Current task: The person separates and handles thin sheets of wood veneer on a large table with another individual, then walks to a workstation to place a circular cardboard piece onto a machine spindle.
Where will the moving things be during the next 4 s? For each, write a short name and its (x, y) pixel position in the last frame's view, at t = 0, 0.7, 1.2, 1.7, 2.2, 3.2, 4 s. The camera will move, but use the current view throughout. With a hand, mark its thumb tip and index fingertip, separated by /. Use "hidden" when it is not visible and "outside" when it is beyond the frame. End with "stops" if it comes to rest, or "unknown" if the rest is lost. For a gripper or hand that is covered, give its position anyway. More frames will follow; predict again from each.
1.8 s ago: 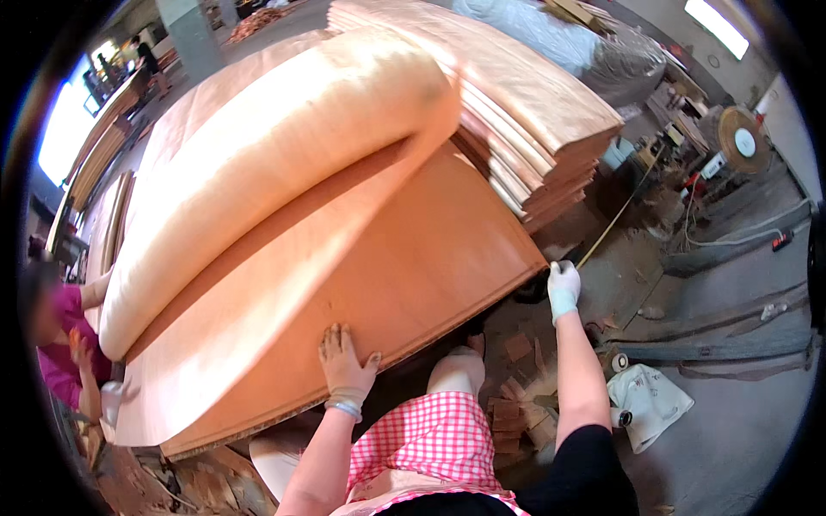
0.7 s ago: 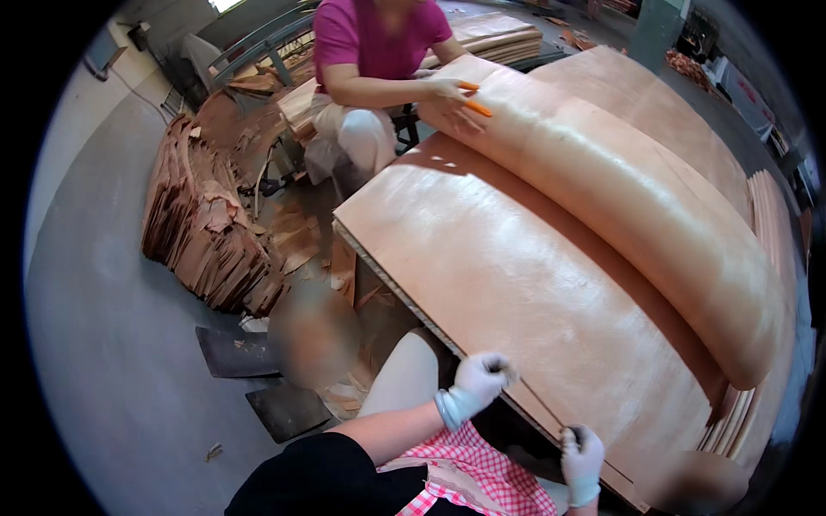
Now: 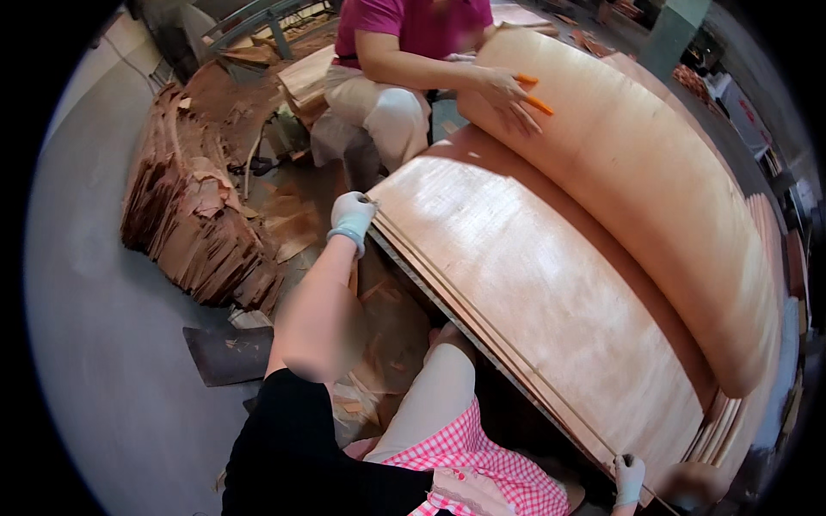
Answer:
thin brown paper tape strip: (501, 338) (544, 397) (603, 456) outside (634, 503) (518, 371) (616, 464)
left hand: (378, 201)/(367, 204) (435, 230)/(418, 199) (575, 422)/(597, 381) (574, 416)/(594, 383) (586, 482)/(592, 472) (383, 209)/(364, 193) (577, 424)/(601, 384)
right hand: (619, 459)/(618, 463) (595, 454)/(599, 461) (624, 472)/(623, 471) (647, 497)/(643, 500) (586, 477)/(586, 476) (609, 464)/(614, 469) (642, 492)/(642, 493)

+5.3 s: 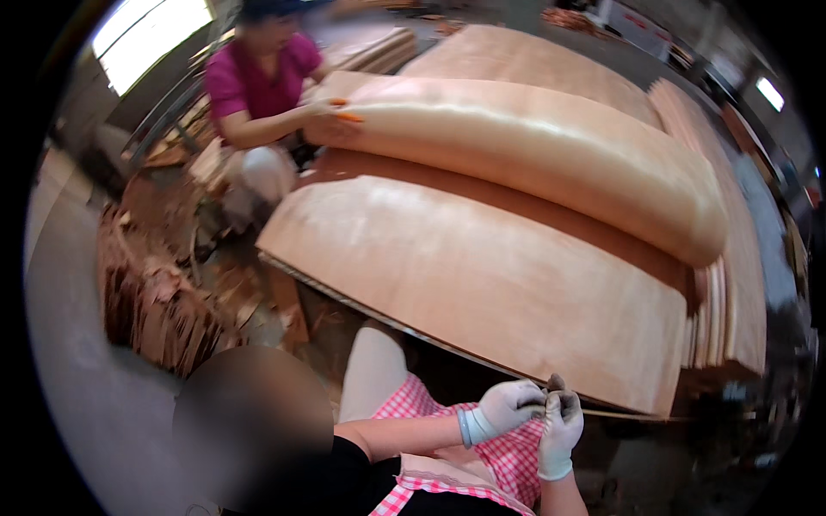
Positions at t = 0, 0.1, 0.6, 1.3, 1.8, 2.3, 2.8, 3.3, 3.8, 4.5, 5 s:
thin brown paper tape strip: (613, 414) (591, 412) (427, 320) (431, 331) (562, 380) (699, 427) (628, 402) (414, 305) (427, 321) (589, 381) (702, 421)
left hand: (540, 412)/(545, 396) (512, 399)/(519, 385) (349, 283)/(347, 285) (277, 241)/(261, 235) (521, 361)/(518, 319) (518, 361)/(515, 335) (555, 399)/(559, 384) (298, 252)/(297, 253) (275, 239)/(265, 237) (526, 356)/(524, 309) (527, 361)/(522, 332)
right hand: (550, 397)/(550, 393) (515, 388)/(513, 389) (535, 369)/(536, 371) (576, 385)/(589, 390) (597, 387)/(601, 386) (660, 412)/(659, 417) (558, 393)/(557, 392) (583, 374)/(584, 376) (589, 381)/(600, 384) (636, 399)/(638, 399) (664, 410)/(663, 414)

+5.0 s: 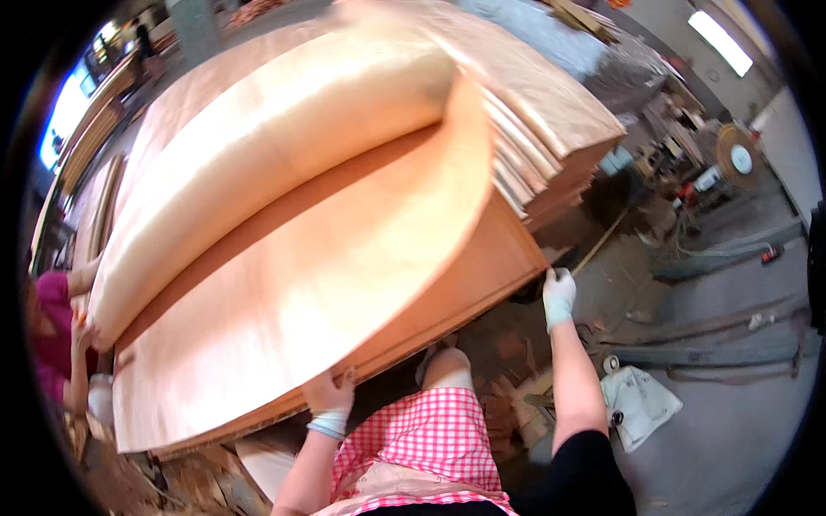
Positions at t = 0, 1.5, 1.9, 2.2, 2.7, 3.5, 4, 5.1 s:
thin brown paper tape strip: (600, 241) (277, 402) (390, 349) (438, 324) (577, 262) (241, 403) (245, 419) (440, 308)
left hand: (354, 374)/(328, 355) (169, 421)/(156, 423) (358, 363)/(319, 331) (351, 367)/(311, 333) (365, 371)/(344, 353) (180, 425)/(181, 426) (156, 442)/(153, 441) (345, 368)/(311, 331)
right hand: (547, 270)/(551, 271) (417, 333)/(436, 324) (414, 334)/(424, 328) (524, 279)/(528, 276) (523, 288)/(525, 290) (373, 352)/(382, 349) (413, 328)/(432, 316) (531, 262)/(538, 263)

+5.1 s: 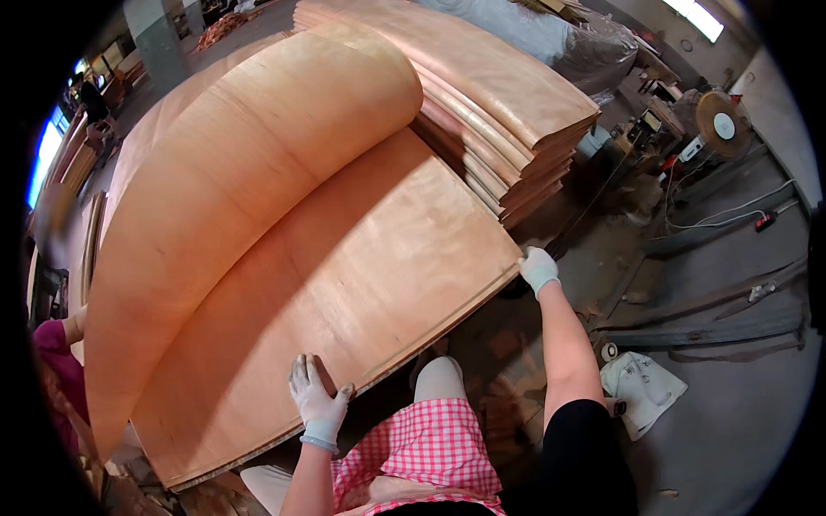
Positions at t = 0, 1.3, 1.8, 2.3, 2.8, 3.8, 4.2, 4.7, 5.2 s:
thin brown paper tape strip: (432, 319) (241, 443) (275, 423) (387, 348) (592, 194) (372, 404) (396, 377) (410, 380) (320, 430)
left hand: (346, 389)/(307, 357) (174, 476)/(175, 477) (177, 452)/(164, 454) (347, 375)/(306, 349) (339, 383)/(312, 368) (306, 470)/(289, 462) (293, 462)/(281, 450) (283, 462)/(285, 461) (263, 454)/(265, 452)
right hand: (520, 259)/(527, 258) (410, 330)/(418, 323) (399, 343)/(415, 329) (435, 316)/(441, 310) (528, 252)/(533, 254) (286, 472)/(287, 466) (275, 474)/(273, 468) (289, 458)/(287, 446) (352, 417)/(358, 408)

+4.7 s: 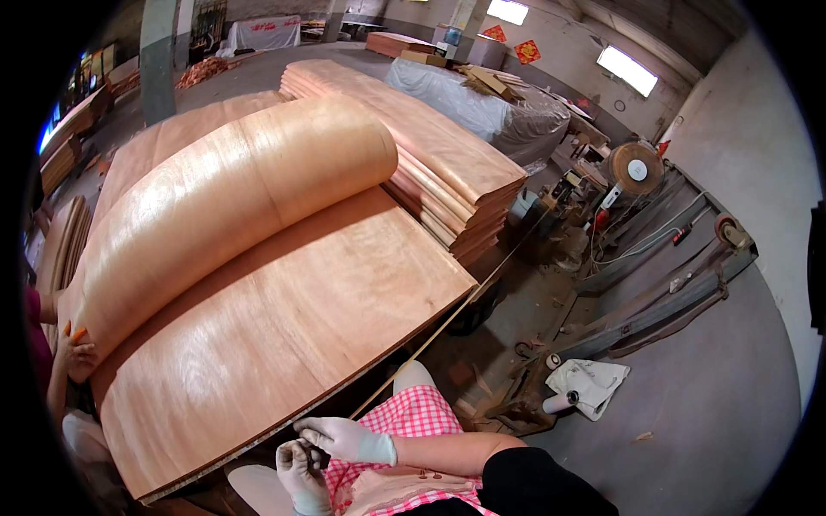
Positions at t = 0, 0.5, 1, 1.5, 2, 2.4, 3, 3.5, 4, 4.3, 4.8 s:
thin brown paper tape strip: (413, 357) (335, 409) (282, 453) (304, 432) (246, 479) (223, 485) (223, 454) (225, 456) (252, 449) (285, 427) (373, 367)
left hand: (296, 446)/(297, 447) (272, 442)/(274, 441) (226, 488)/(223, 482) (222, 469)/(218, 470) (168, 501)/(168, 503) outside (145, 489)/(147, 493) (145, 489)/(146, 494) (143, 499)/outside (157, 458)/(136, 463) (340, 387)/(301, 361)
right hand: (307, 435)/(300, 430) (367, 392)/(369, 388) (319, 434)/(324, 431) (405, 374)/(406, 371) (348, 426)/(352, 422) (335, 422)/(339, 418) (362, 355)/(370, 361) (371, 359)/(378, 362) (372, 363)/(383, 356) (369, 369)/(382, 363) (399, 352)/(403, 349)

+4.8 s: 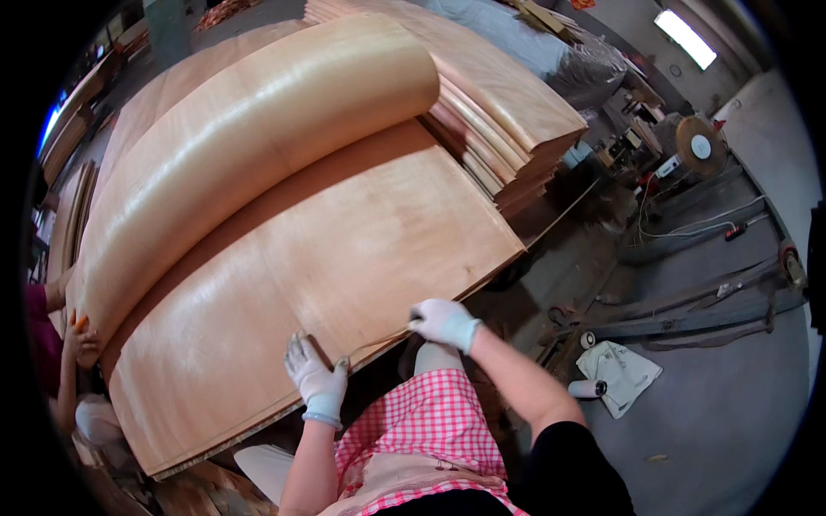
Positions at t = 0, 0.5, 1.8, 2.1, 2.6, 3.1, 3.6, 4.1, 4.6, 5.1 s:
thin brown paper tape strip: (381, 341) (437, 301) (475, 325) (464, 343) (336, 431) (259, 423) (217, 423) (226, 427) (253, 413) (368, 346)
left hand: (343, 361)/(299, 334) (333, 368)/(294, 336) (354, 438)/(338, 430) (339, 433)/(335, 430) (310, 434)/(310, 430) (182, 452)/(181, 454) (147, 460)/(150, 465) (149, 461)/(148, 462) (136, 450)/(125, 464) (338, 357)/(297, 328)
right hand: (412, 324)/(418, 319) (514, 251)/(517, 247) (340, 450)/(334, 442) (340, 431)/(323, 412) (360, 428)/(358, 423) (402, 346)/(407, 338) (379, 319)/(387, 320) (374, 330)/(388, 322) (376, 341)/(391, 331) (387, 330)/(394, 324)

